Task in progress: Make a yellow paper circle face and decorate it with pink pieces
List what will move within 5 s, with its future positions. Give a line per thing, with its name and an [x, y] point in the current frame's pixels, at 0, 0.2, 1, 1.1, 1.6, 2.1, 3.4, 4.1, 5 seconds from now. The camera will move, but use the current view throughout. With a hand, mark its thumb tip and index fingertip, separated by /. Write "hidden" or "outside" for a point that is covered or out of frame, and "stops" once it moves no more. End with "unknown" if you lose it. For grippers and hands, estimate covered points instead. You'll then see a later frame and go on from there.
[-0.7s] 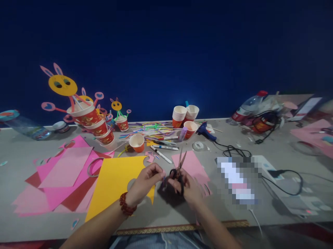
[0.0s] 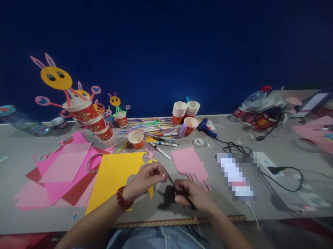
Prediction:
black-handled scissors: [175, 185] [175, 185] [178, 177] [180, 173] [178, 171] [172, 187] [184, 170] [188, 169] [184, 172]
small pink and blue paper ear: [164, 177] [164, 178] [164, 175] [164, 174] [165, 175] [163, 170] [167, 175] [148, 162] [146, 165]
left hand: [167, 176]/[162, 178] [167, 176]/[163, 178] [166, 172]/[162, 174] [166, 170]/[162, 172] [168, 175]/[164, 177] [163, 171]/[159, 173] [168, 175]/[164, 178] [147, 165]/[147, 167] [147, 167]/[148, 166]
right hand: [174, 200]/[182, 195] [173, 201]/[184, 194] [171, 186]/[179, 187] [169, 183]/[173, 181] [166, 175]/[168, 178] [166, 193]/[171, 197] [170, 176]/[173, 172] [177, 174]/[181, 172] [173, 177]/[177, 176]

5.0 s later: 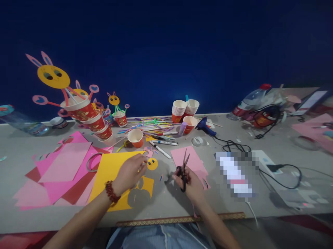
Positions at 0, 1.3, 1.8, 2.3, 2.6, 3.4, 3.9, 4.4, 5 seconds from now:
black-handled scissors: [183, 171] [179, 174] [180, 173] [174, 188] [174, 189] [175, 188] [175, 173] [172, 174] [169, 188]
small pink and blue paper ear: [145, 164] [135, 163] stops
left hand: [146, 165]/[147, 164] [169, 177]/[164, 171] [167, 177]/[163, 178] [166, 181]/[162, 179] [166, 183]/[162, 182] [166, 183]/[161, 182] [165, 175]/[162, 176] [162, 182]/[161, 185] [163, 174]/[159, 177]
right hand: [172, 176]/[176, 175] [166, 182]/[169, 178] [165, 181]/[170, 176] [171, 204]/[181, 200] [172, 205]/[185, 197] [171, 202]/[187, 195] [163, 180]/[167, 180] [167, 184]/[169, 183] [164, 197]/[169, 200]

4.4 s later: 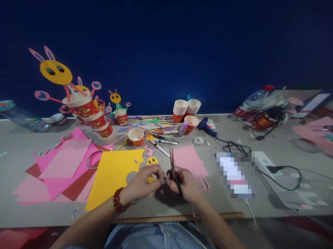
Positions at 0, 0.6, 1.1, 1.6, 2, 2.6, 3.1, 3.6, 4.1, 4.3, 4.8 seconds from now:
black-handled scissors: [173, 173] [170, 186] [170, 184] [170, 184] [170, 184] [173, 190] [173, 191] [174, 191] [198, 163] [196, 161] [190, 164]
small pink and blue paper ear: [164, 181] [163, 171] [164, 171] [164, 170] [164, 170] [161, 180] [159, 182] [159, 182] [156, 177] [145, 171] [134, 163]
left hand: [162, 181]/[162, 184] [164, 172]/[160, 175] [164, 171]/[161, 175] [164, 171]/[161, 174] [164, 172]/[160, 175] [163, 180]/[161, 180] [162, 184]/[160, 183] [163, 183]/[159, 183] [156, 178]/[152, 178] [145, 172]/[143, 174] [132, 162]/[131, 166]
right hand: [167, 183]/[169, 182] [164, 195]/[169, 199] [165, 193]/[170, 198] [164, 193]/[171, 197] [164, 193]/[171, 198] [172, 203]/[178, 205] [172, 207]/[182, 206] [170, 206]/[183, 204] [196, 168]/[201, 170] [197, 165]/[202, 167] [195, 167]/[198, 168]

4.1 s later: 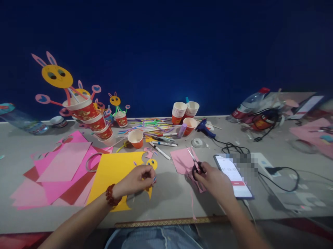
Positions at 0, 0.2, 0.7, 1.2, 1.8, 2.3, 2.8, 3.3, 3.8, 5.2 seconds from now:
black-handled scissors: [197, 165] [195, 162] [189, 166] stops
small pink and blue paper ear: [155, 179] [145, 173] [134, 165] stops
yellow paper circle face: [152, 164] [152, 164] [152, 164] [151, 165] [154, 165] [161, 169] [160, 176] [157, 174] [157, 174] [163, 181]
purple glue stick: [181, 132] [181, 132] [181, 132] [181, 132] [181, 132] [181, 132] [182, 130] [166, 175] [188, 170] [182, 172]
purple glue stick cap: [184, 127] [184, 127] [184, 127] [184, 127] [184, 127] [184, 127] [184, 128] [159, 169] [149, 154] [165, 148]
left hand: [155, 180]/[152, 181] [144, 174]/[143, 176] [131, 164]/[130, 168] [131, 156]/[132, 157] [138, 166]/[139, 170] [158, 178]/[160, 162] [162, 182]/[161, 169] [163, 177]/[161, 160] [148, 147]/[148, 150] [162, 183]/[161, 173]
right hand: [195, 170]/[200, 172] [196, 167]/[201, 169] [195, 169]/[198, 170] [158, 167]/[153, 165] [158, 168]/[154, 161] [161, 174]/[162, 165] [181, 131]/[186, 130] [166, 177]/[166, 171] [184, 171]/[184, 173] [171, 172]/[176, 172]

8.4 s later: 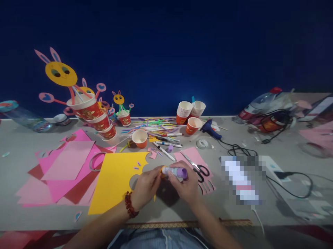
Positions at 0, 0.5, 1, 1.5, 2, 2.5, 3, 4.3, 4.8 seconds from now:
purple glue stick: [176, 172] [177, 169] [178, 168] [179, 167] [179, 167] [174, 174] [172, 179] [198, 151] [188, 142]
left hand: [160, 175]/[167, 168] [160, 175]/[166, 168] [160, 175]/[166, 168] [161, 175]/[165, 167] [161, 175]/[166, 168] [162, 173]/[166, 170] [162, 174]/[165, 172] [162, 171]/[158, 171] [161, 171]/[157, 171]
right hand: [170, 171]/[170, 169] [171, 169]/[171, 167] [171, 169]/[172, 167] [172, 167]/[173, 166] [173, 167]/[175, 165] [169, 174]/[167, 168] [169, 180]/[165, 173] [196, 152]/[199, 147] [187, 143]/[191, 134]

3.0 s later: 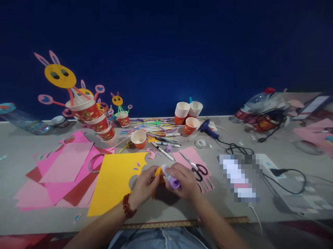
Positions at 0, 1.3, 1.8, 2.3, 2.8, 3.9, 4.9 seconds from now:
yellow paper circle face: [159, 172] [161, 172] [160, 172] [160, 172] [160, 173] [160, 172] [131, 153]
purple glue stick: [171, 178] [196, 150] [186, 142] stops
purple glue stick cap: [169, 149] [169, 149] [169, 149] [169, 148] [193, 133] [191, 135] [190, 135]
left hand: [161, 174]/[164, 172] [161, 170]/[157, 171] [160, 171]/[157, 171] [160, 171]/[156, 171] [160, 170]/[157, 172] [160, 170]/[156, 171] [131, 153]/[129, 152]
right hand: [168, 179]/[164, 172] [194, 152]/[197, 147] [185, 143]/[190, 134] [169, 148]/[168, 144] [195, 133]/[195, 129] [188, 141]/[190, 132] [155, 163]/[151, 163]

